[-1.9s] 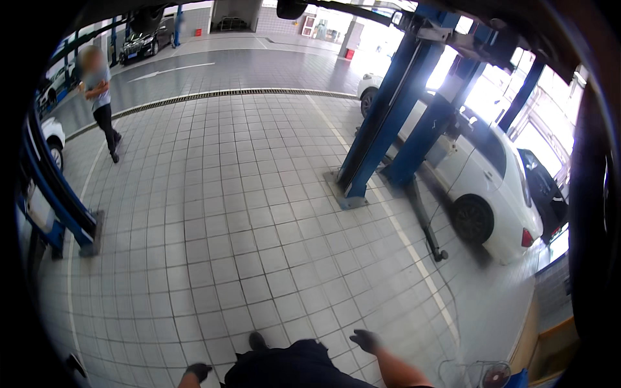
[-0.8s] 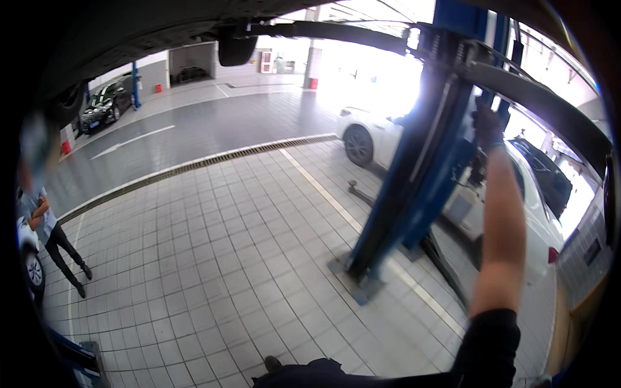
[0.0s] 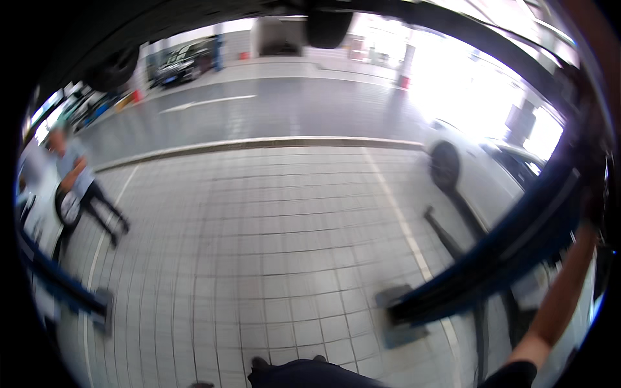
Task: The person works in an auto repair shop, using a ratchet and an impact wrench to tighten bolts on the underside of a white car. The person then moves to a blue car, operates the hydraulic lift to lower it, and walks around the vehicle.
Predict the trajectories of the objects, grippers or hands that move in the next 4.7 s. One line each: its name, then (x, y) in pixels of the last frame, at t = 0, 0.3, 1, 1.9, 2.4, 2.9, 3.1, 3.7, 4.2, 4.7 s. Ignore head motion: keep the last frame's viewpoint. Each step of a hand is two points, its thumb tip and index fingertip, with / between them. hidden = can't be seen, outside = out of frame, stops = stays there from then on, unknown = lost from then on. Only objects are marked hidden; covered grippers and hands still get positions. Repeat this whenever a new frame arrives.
left hand: (216, 385)/(215, 382) (208, 343)/(203, 340) outside (146, 383)/(147, 382) (97, 348)/(103, 354) unknown
right hand: (593, 162)/(586, 165) (485, 170)/(479, 172) (208, 145)/(210, 152) unknown

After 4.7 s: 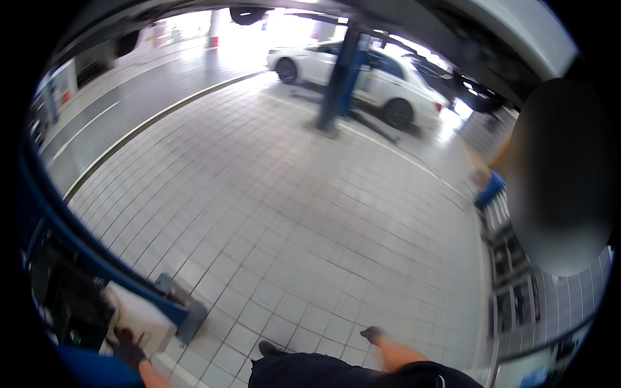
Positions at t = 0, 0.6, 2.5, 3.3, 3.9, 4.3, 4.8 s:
left hand: (114, 329)/(108, 335) (144, 370)/(127, 360) (134, 36)/(134, 32) (119, 37)/(116, 38) (122, 46)/(119, 47) (127, 50)/(125, 53) (145, 63)/(146, 66)
right hand: (360, 332)/(364, 333) (375, 385)/(372, 383) (245, 169)/(245, 172) (213, 93)/(214, 97) (215, 89)/(216, 94) (225, 35)/(225, 35) outside

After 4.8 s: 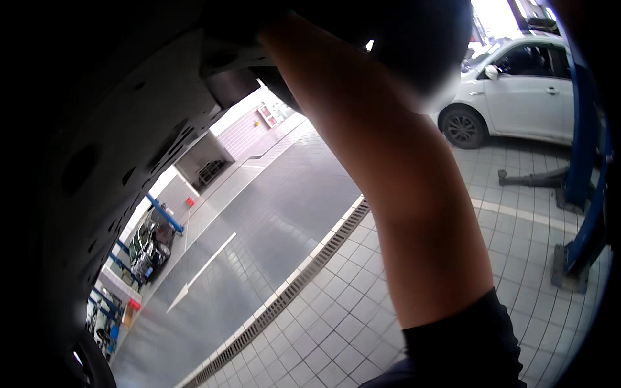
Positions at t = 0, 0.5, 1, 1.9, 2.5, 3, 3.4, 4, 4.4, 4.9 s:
right hand: (201, 17)/(196, 1) (224, 19)/(220, 6) outside (294, 148)/(290, 134) outside unknown

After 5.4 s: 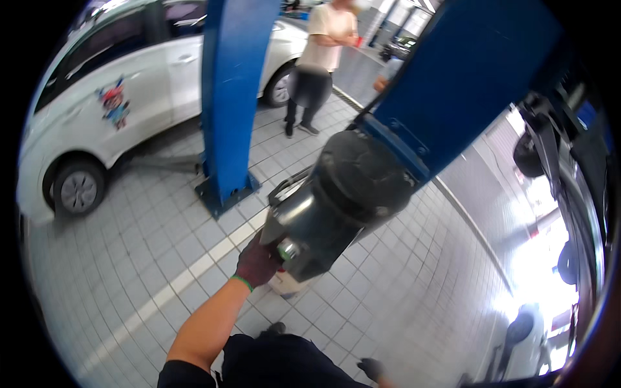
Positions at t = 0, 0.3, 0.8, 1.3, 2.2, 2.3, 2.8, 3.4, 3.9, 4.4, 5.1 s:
lift lowering lever with black knob: hidden hidden hidden (280, 249) (287, 249) (287, 250) (281, 251) (284, 248) (283, 248) (286, 243) (291, 238)
left hand: (283, 262)/(281, 237) (272, 259)/(271, 250) (283, 258)/(275, 249) (294, 258)/(292, 234) (298, 256)/(297, 235) (298, 254)/(297, 233) (294, 254)/(292, 233) (297, 254)/(295, 229) (297, 256)/(294, 230) (301, 253)/(298, 225) (307, 253)/(303, 220)
right hand: (355, 364)/(361, 358) outside outside outside (133, 373)/(139, 378) (133, 374)/(140, 379) (116, 363)/(121, 368) (120, 374)/(124, 378) (112, 374)/(116, 379) (109, 374)/(114, 378) (104, 374)/(109, 378)

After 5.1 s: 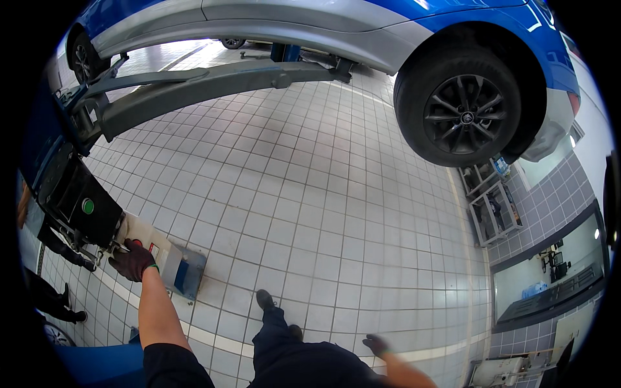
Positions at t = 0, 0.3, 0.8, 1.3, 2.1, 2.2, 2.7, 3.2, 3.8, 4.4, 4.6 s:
lift lowering lever with black knob: (120, 248) (120, 247) (116, 243) (113, 241) (105, 236) (104, 235) (100, 233) (95, 230) (91, 228) stops
left hand: (127, 239)/(115, 249) (125, 237)/(114, 247) (121, 235)/(112, 245) (118, 232)/(108, 243) (111, 226)/(102, 236) (110, 224)/(101, 236) (106, 222)/(94, 235) (101, 219)/(90, 233) (97, 217)/(86, 231) (95, 215)/(84, 227) (93, 214)/(81, 227)

